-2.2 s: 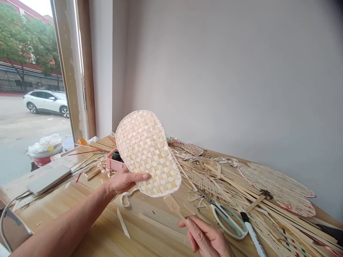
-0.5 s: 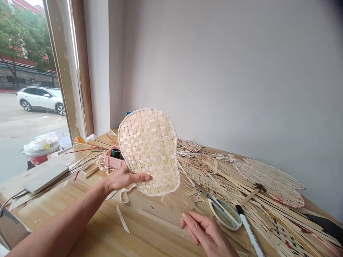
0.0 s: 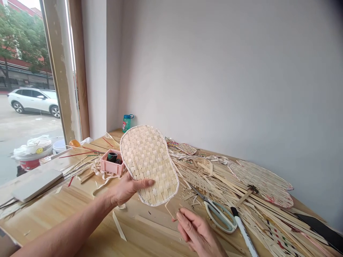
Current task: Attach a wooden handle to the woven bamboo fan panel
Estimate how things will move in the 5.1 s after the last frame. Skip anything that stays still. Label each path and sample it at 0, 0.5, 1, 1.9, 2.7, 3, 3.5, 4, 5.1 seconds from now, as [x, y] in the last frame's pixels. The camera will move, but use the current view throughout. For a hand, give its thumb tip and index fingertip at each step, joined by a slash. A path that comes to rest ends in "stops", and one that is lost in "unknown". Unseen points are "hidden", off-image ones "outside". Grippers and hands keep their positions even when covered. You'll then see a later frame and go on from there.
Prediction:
woven bamboo fan panel: [149, 164] [142, 164] [141, 165] [142, 163] [143, 164] [146, 165] [150, 165] [152, 163] [150, 159]
flat wooden handle: [176, 221] [182, 216] [182, 214] [185, 216] [184, 221] [183, 223] [182, 228] [180, 231] [185, 235]
left hand: [154, 181]/[156, 169] [157, 177]/[153, 163] [160, 179]/[156, 167] [161, 180]/[159, 172] [173, 196]/[165, 201] [173, 197]/[165, 197] [170, 200]/[166, 198] [168, 206]/[167, 202] [170, 211]/[171, 203]
right hand: [178, 210]/[186, 233] [180, 201]/[175, 214] [181, 202]/[175, 215] [182, 205]/[175, 220] [179, 212]/[173, 223] [178, 212]/[173, 229] [177, 216]/[173, 235] [173, 222]/[180, 247] [176, 226]/[192, 255]

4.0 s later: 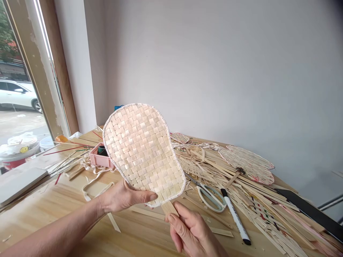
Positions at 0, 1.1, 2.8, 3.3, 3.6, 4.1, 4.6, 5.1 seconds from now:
woven bamboo fan panel: [143, 153] [141, 149] [126, 152] [126, 154] [132, 152] [139, 154] [139, 157] [141, 159]
flat wooden handle: [174, 217] [178, 220] hidden hidden hidden [174, 211] [178, 211] [180, 213]
left hand: [160, 195]/[160, 191] [162, 200]/[164, 192] [164, 189]/[158, 201] [166, 191]/[160, 202] [166, 192]/[160, 202] [167, 195]/[161, 202] [167, 198]/[161, 201] [166, 201]/[161, 204]
right hand: [166, 209]/[174, 232] [169, 213]/[185, 238] unknown

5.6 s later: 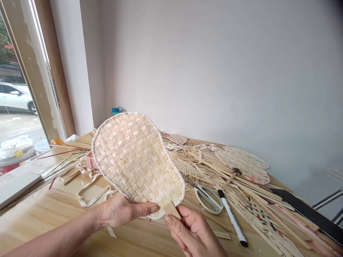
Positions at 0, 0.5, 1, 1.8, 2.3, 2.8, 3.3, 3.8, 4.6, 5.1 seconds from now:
woven bamboo fan panel: [138, 161] [143, 164] [175, 145] [196, 154] [202, 150] [211, 153] [220, 152] [253, 163] [216, 155] [220, 156]
flat wooden handle: [175, 216] [169, 209] [167, 194] [158, 192] [161, 199] [158, 195] [158, 195] [158, 198] [159, 195] [156, 196]
left hand: [161, 208]/[157, 209] [160, 204]/[160, 203] [171, 208]/[176, 203] [161, 191]/[168, 203] [163, 198]/[170, 216] [161, 194]/[164, 212] [160, 193]/[163, 211] [158, 202]/[154, 218] [160, 196]/[158, 213] [157, 197]/[152, 213]
right hand: [165, 213]/[162, 225] [164, 204]/[162, 219] [163, 183]/[163, 187] [183, 170]/[181, 156] [182, 176]/[181, 162] [180, 178]/[185, 160] [180, 178]/[186, 160] [187, 187]/[185, 177] [190, 178]/[192, 158] [182, 183]/[181, 163]

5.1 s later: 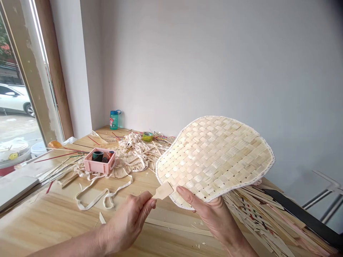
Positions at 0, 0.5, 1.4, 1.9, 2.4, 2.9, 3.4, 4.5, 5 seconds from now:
woven bamboo fan panel: [213, 158] [218, 160] [209, 157] [237, 161] [231, 164] [202, 153] [217, 153] [240, 160] [206, 146]
flat wooden handle: [154, 198] [153, 197] [154, 195] [153, 196] [153, 196] [143, 177] [158, 196] [157, 199] [160, 199]
left hand: [154, 199]/[150, 214] [155, 199]/[153, 213] [156, 195]/[150, 211] [157, 201]/[148, 215] [155, 198]/[146, 214] [142, 178]/[133, 189] [158, 195]/[159, 208] [158, 200]/[164, 218] [162, 199]/[166, 212]
right hand: [178, 185]/[177, 166] [178, 187]/[179, 166] [170, 188]/[172, 208] [168, 195]/[173, 218] [164, 196]/[165, 214] [161, 201]/[156, 188] [177, 183]/[182, 201] [173, 191]/[174, 216] [173, 183]/[173, 194]

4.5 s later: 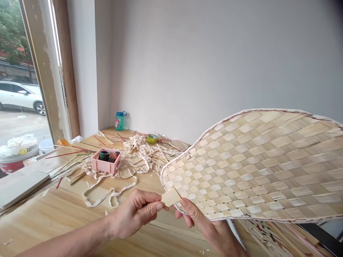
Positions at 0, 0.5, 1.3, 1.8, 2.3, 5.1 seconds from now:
woven bamboo fan panel: [249, 168] [214, 152] [180, 139] [150, 147] [156, 145] [147, 166]
flat wooden handle: [163, 201] [166, 201] [165, 212] [174, 212] [183, 220] [171, 209]
left hand: [164, 202]/[170, 220] [168, 201]/[171, 215] [160, 190]/[163, 197] [160, 184]/[156, 190] [170, 191]/[163, 201] [160, 181]/[155, 186]
right hand: [180, 195]/[179, 219] [180, 186]/[179, 197] [172, 196]/[166, 192] [171, 212]/[171, 234] [186, 220]/[182, 248] [172, 204]/[166, 224]

